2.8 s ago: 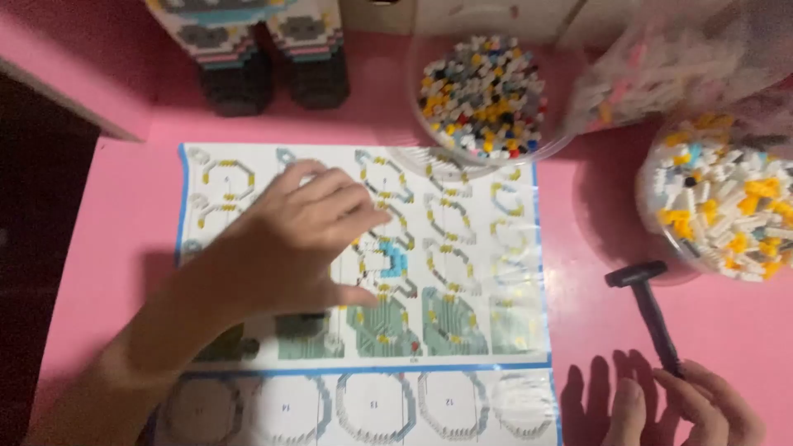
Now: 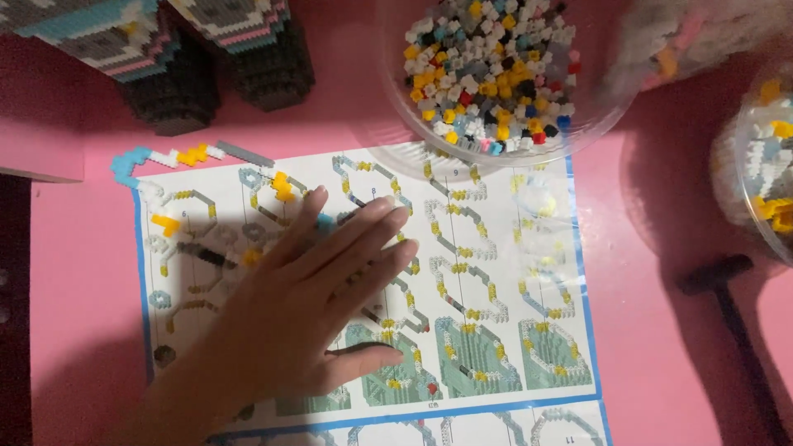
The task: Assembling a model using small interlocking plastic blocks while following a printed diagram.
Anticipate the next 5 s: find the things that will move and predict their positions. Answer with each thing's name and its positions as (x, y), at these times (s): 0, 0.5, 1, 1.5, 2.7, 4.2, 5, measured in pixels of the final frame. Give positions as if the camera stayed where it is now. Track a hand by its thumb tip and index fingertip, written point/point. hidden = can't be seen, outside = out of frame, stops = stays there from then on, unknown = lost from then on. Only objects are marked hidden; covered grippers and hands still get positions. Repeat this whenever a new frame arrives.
left hand: (412, 357)/(414, 249) (406, 362)/(408, 260) (406, 402)/(407, 257) (395, 404)/(425, 286) (448, 402)/(442, 305) (415, 343)/(428, 262) (416, 346)/(427, 266)

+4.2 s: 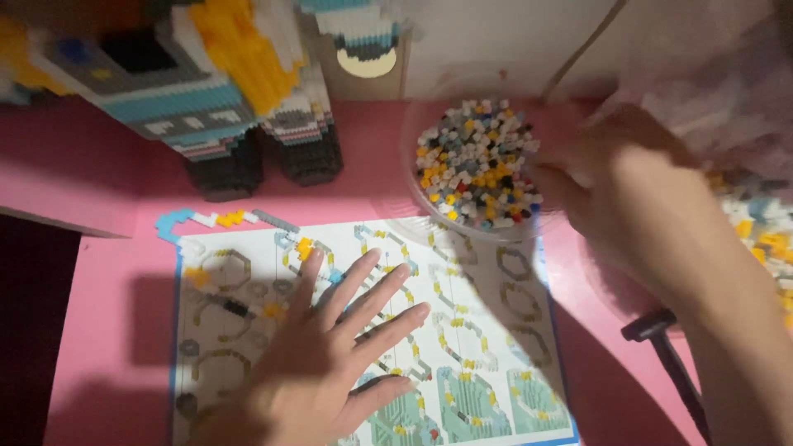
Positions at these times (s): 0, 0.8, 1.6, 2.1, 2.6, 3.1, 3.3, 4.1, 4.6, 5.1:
tiny black block: hidden hidden hidden (362, 379) (358, 363) (405, 349) (425, 343) hidden hidden (423, 364)
tiny black block: hidden hidden hidden (374, 375) (368, 357) (416, 342) (440, 339) (440, 339) (443, 362) (447, 386)
tiny black block: hidden hidden hidden hidden hidden (470, 323) (476, 327) (468, 317) (429, 320) (429, 320)
left hand: (412, 382)/(425, 311) (414, 383)/(425, 314) (318, 336)/(426, 334) (309, 308)/(422, 324) (324, 325)/(406, 305) (406, 326)/(446, 288) (408, 351)/(437, 287) (414, 370)/(422, 348) (418, 366)/(424, 354) (420, 366)/(429, 357)
right hand: (531, 176)/(568, 194) (503, 193)/(509, 185) (434, 379)/(419, 364) (521, 169)/(508, 142) (497, 157)/(493, 152) (493, 347)/(481, 330) (493, 339)/(474, 321) (473, 329)/(481, 311) (461, 391)/(454, 372) (453, 392)/(450, 383)

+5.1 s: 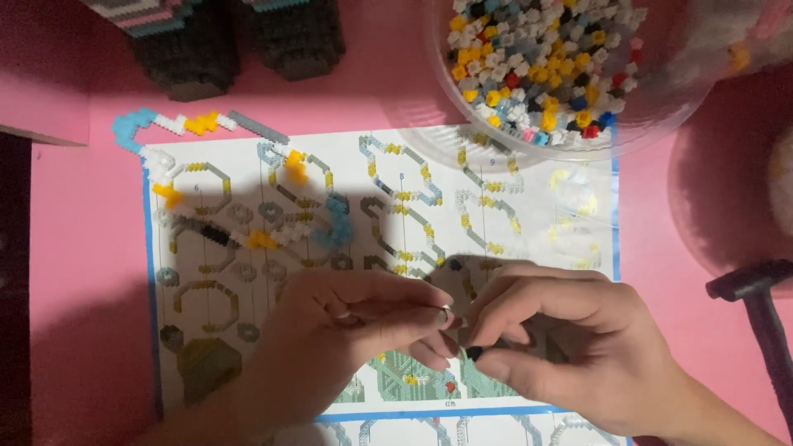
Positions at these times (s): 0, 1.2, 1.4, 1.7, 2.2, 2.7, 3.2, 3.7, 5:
tiny black block: (444, 315) (452, 309) (452, 311) (453, 313) (453, 327) (449, 319) (473, 282) (506, 251) (504, 263)
tiny black block: (473, 353) (457, 307) (458, 310) (462, 309) (470, 331) (460, 319) (482, 276) (510, 241) (507, 258)
left hand: (439, 318)/(451, 307) (437, 320)/(445, 295) (436, 324)/(442, 298) (436, 321)/(451, 298) (438, 324)/(454, 313) (431, 328)/(440, 307) (461, 299)/(470, 271) (494, 249)/(510, 237) (490, 259)/(501, 246)
right hand: (481, 361)/(477, 347) (469, 321)/(464, 309) (464, 328)/(462, 311) (475, 322)/(472, 303) (487, 343)/(473, 319) (474, 324)/(457, 307) (485, 287)/(478, 275) (520, 252)/(509, 251) (518, 271)/(507, 264)

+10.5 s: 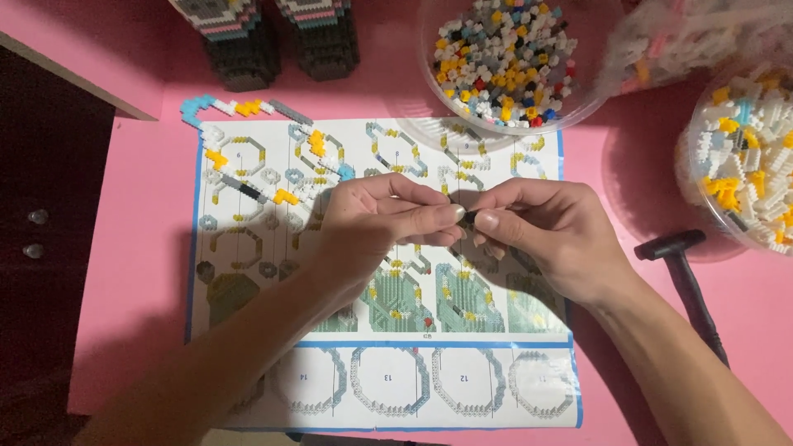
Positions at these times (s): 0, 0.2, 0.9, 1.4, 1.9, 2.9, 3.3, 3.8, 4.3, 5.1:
tiny black block: (465, 217) (464, 216) (464, 210) (433, 168) (434, 169) (443, 183) (451, 191) (460, 203) (454, 195) (453, 200)
tiny black block: (471, 218) (470, 217) (468, 211) hidden hidden (446, 184) (454, 192) (463, 203) (457, 194) (458, 202)
tiny black block: hidden hidden hidden hidden (436, 213) (444, 229) (473, 213) (471, 201) (462, 194) (466, 205)
left hand: (453, 212)/(447, 207) (452, 211)/(446, 205) (452, 208)/(448, 202) (420, 179)/(431, 164) (425, 177)/(437, 174) (432, 187)/(445, 177) (438, 203)/(452, 187) (447, 208)/(463, 195) (444, 201)/(455, 195) (442, 202)/(459, 196)
right hand: (476, 221)/(470, 224) (475, 220)/(471, 223) (474, 217)/(471, 216) (469, 202)/(458, 195) (431, 227)/(441, 212) (441, 239)/(449, 226) (474, 215)/(479, 216) (478, 206)/(478, 201) (467, 200)/(461, 196) (474, 205)/(471, 200)

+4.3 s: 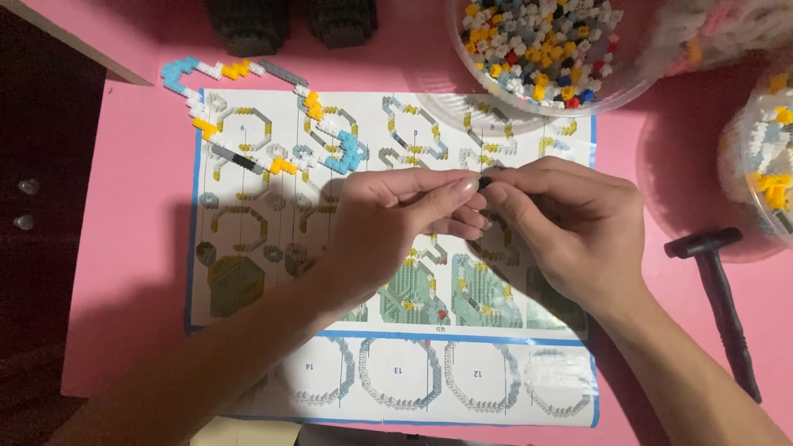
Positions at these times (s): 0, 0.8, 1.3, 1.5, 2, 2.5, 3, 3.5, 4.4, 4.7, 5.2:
tiny black block: (483, 182) (484, 191) (486, 193) (486, 194) (486, 195) (488, 194) (486, 195) (484, 195) (488, 194) (487, 199) (487, 201)
tiny black block: (488, 182) (490, 193) (492, 195) (492, 196) (492, 195) (493, 195) (491, 195) (489, 196) (491, 194) (491, 199) (492, 202)
left hand: (470, 190)/(480, 182) (468, 190)/(484, 184) (467, 193)/(484, 184) (469, 194)/(486, 190) (469, 194)/(486, 192) (470, 197)/(487, 189) (468, 199)/(485, 191) (468, 200)/(483, 189) (472, 207)/(484, 191) (469, 202)/(485, 193) (468, 201)/(485, 206)
right hand: (493, 188)/(487, 184) (499, 195)/(495, 188) (499, 199)/(496, 191) (501, 201)/(495, 190) (499, 199)/(495, 198) (500, 196)/(497, 202) (497, 200)/(495, 194) (493, 199)/(493, 203) (493, 203)/(495, 202) stops

